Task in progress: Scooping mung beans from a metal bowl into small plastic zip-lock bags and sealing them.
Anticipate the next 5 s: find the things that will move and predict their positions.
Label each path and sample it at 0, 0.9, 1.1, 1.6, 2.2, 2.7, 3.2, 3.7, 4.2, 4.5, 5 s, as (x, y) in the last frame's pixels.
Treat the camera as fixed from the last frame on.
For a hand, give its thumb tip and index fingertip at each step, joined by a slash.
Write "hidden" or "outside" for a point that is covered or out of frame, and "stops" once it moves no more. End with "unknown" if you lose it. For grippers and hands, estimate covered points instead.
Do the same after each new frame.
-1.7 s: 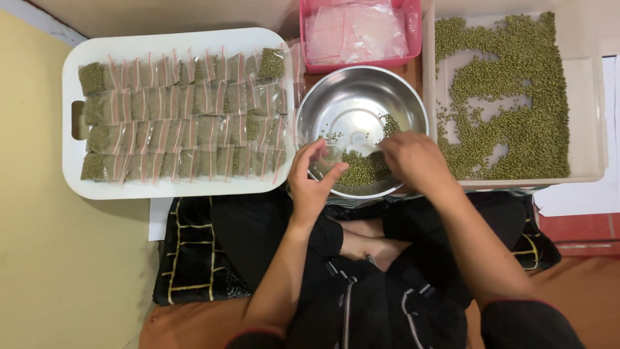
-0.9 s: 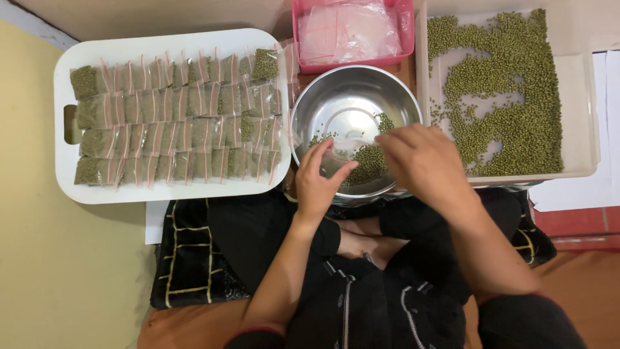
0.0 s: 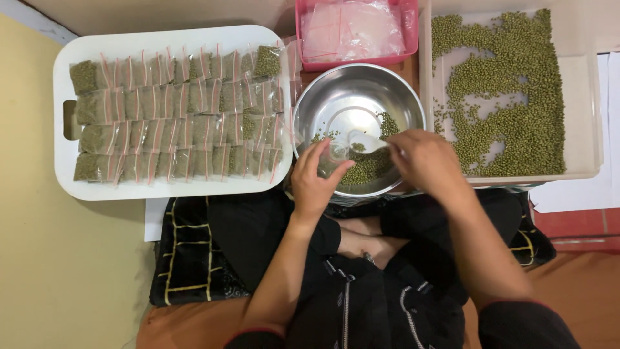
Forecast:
white plastic spoon: (381, 144) (370, 158) (372, 154) (381, 143) (365, 153) (392, 141) (385, 124) (379, 155) (371, 148) (384, 132) (379, 155)
right hand: (395, 148)/(393, 143) (381, 162)/(376, 157) (385, 159)/(383, 153) (400, 149)/(396, 141) (378, 159)/(373, 154) (406, 148)/(405, 141) (403, 134)/(400, 126) (388, 161)/(387, 155) (391, 155)/(383, 146) (399, 140)/(398, 134) (390, 162)/(389, 156)

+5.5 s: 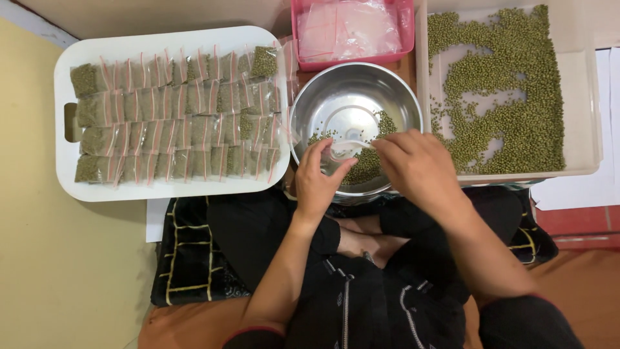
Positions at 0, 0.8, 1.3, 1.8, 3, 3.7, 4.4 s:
white plastic spoon: (366, 144) (381, 152) (365, 145) (366, 165) (369, 160) (366, 144) (381, 158)
right hand: (383, 153)/(374, 146) (393, 157)/(391, 150) (384, 154)/(375, 145) (380, 173)/(374, 166) (381, 166)/(378, 162) (385, 150)/(377, 144) (391, 163)/(391, 158)

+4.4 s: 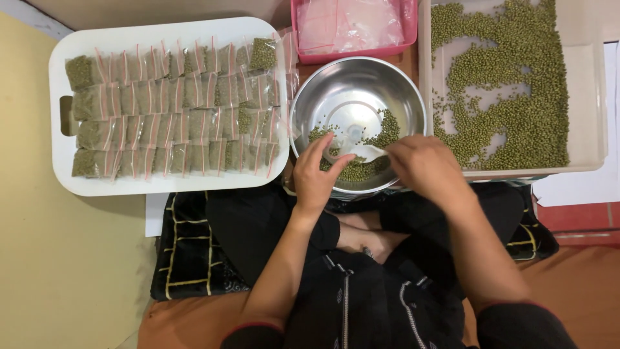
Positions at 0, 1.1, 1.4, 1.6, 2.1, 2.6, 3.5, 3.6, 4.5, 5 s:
white plastic spoon: (382, 152) (371, 157) (393, 139) (373, 140) (369, 158) (386, 140) (377, 145) stops
small clear zip-lock bag: (336, 151) (333, 153) (337, 153) (339, 153) (331, 152) (337, 152) (351, 156) (352, 155) (365, 171) (358, 177)
left hand: (354, 156)/(331, 133) (353, 158)/(327, 134) (355, 159)/(331, 135) (357, 160)/(333, 134) (352, 156)/(327, 135) (356, 159)/(333, 135) (375, 162)/(350, 134) (376, 168)/(347, 129) (371, 179)/(368, 171) (372, 188)/(363, 168)
right hand: (392, 157)/(392, 152) (383, 164)/(380, 156) (406, 145)/(407, 138) (393, 146)/(384, 138) (380, 166)/(377, 161) (402, 148)/(400, 139) (361, 177)/(362, 154) (368, 165)/(364, 159) (372, 183)/(373, 179) (379, 186)/(376, 184)

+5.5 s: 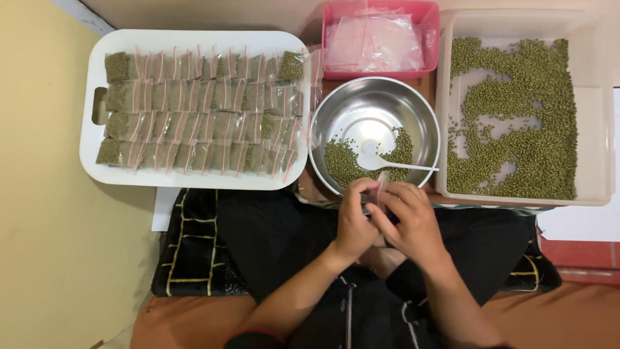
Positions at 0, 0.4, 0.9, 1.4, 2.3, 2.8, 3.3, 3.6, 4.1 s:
small clear zip-lock bag: (378, 195) (306, 150) (296, 95) (288, 94) stops
small clear zip-lock bag: hidden hidden hidden hidden (355, 20) (390, 167) (386, 177) (374, 182) (370, 195)
left hand: (376, 198)/(377, 183) (320, 142)/(312, 142) (313, 99)/(300, 99) (362, 82)/(356, 71) (356, 39)/(360, 26) (379, 162)/(363, 148) (391, 205)/(385, 181) (388, 200)/(374, 186) (400, 224)/(385, 192)
right hand: (369, 203)/(377, 197) (389, 211)/(389, 193) (401, 218)/(401, 203) (404, 221)/(403, 205) (400, 225)/(402, 211) (394, 200)/(394, 180) (396, 207)/(394, 206) (386, 213)/(394, 195) (389, 209)/(393, 193)

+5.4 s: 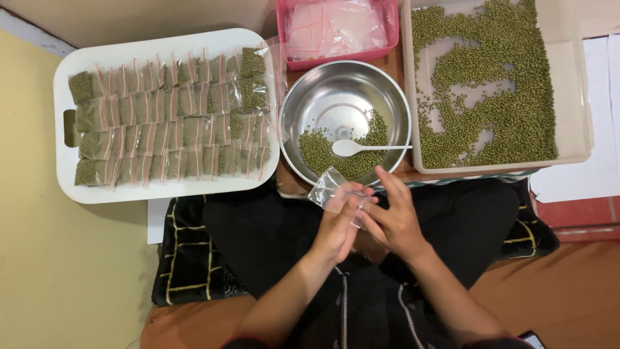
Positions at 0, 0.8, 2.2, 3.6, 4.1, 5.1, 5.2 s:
small clear zip-lock bag: (338, 196) (341, 219) (351, 246) (354, 246) (353, 249) (353, 270) (353, 272)
left hand: (353, 196)/(360, 184) (369, 229)/(363, 206) (326, 228)/(329, 226) (337, 251)/(338, 238) (340, 260)/(341, 239) (366, 290)/(365, 253) (364, 291)/(366, 256)
right hand: (359, 210)/(360, 204) (357, 246)/(353, 236) (361, 257)/(364, 249) (373, 248)/(371, 250) (379, 256)/(370, 251) (361, 303)/(358, 275) (359, 305)/(356, 273)

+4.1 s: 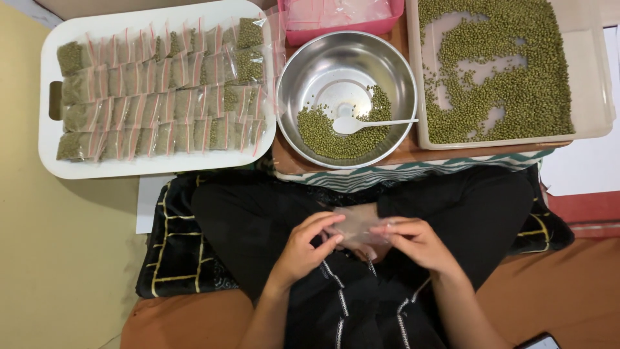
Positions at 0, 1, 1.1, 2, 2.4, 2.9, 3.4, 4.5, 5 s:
small clear zip-lock bag: (356, 228) (356, 247) (357, 249) (348, 247) (347, 244) (354, 248) (359, 248) (351, 233) (325, 208)
left hand: (342, 238)/(344, 216) (371, 268)/(369, 229) (367, 269)/(371, 232) (356, 270)/(363, 236) (357, 267)/(359, 235) (362, 264)/(366, 236) (364, 263)/(369, 235) (358, 250)/(360, 216) (336, 220)/(326, 193)
right hand: (384, 237)/(374, 231) (364, 282)/(361, 252) (362, 285)/(359, 250) (370, 267)/(356, 258) (370, 267)/(357, 258) (379, 274)/(357, 251) (376, 281)/(354, 250) (357, 263)/(352, 238) (395, 193)/(392, 178)

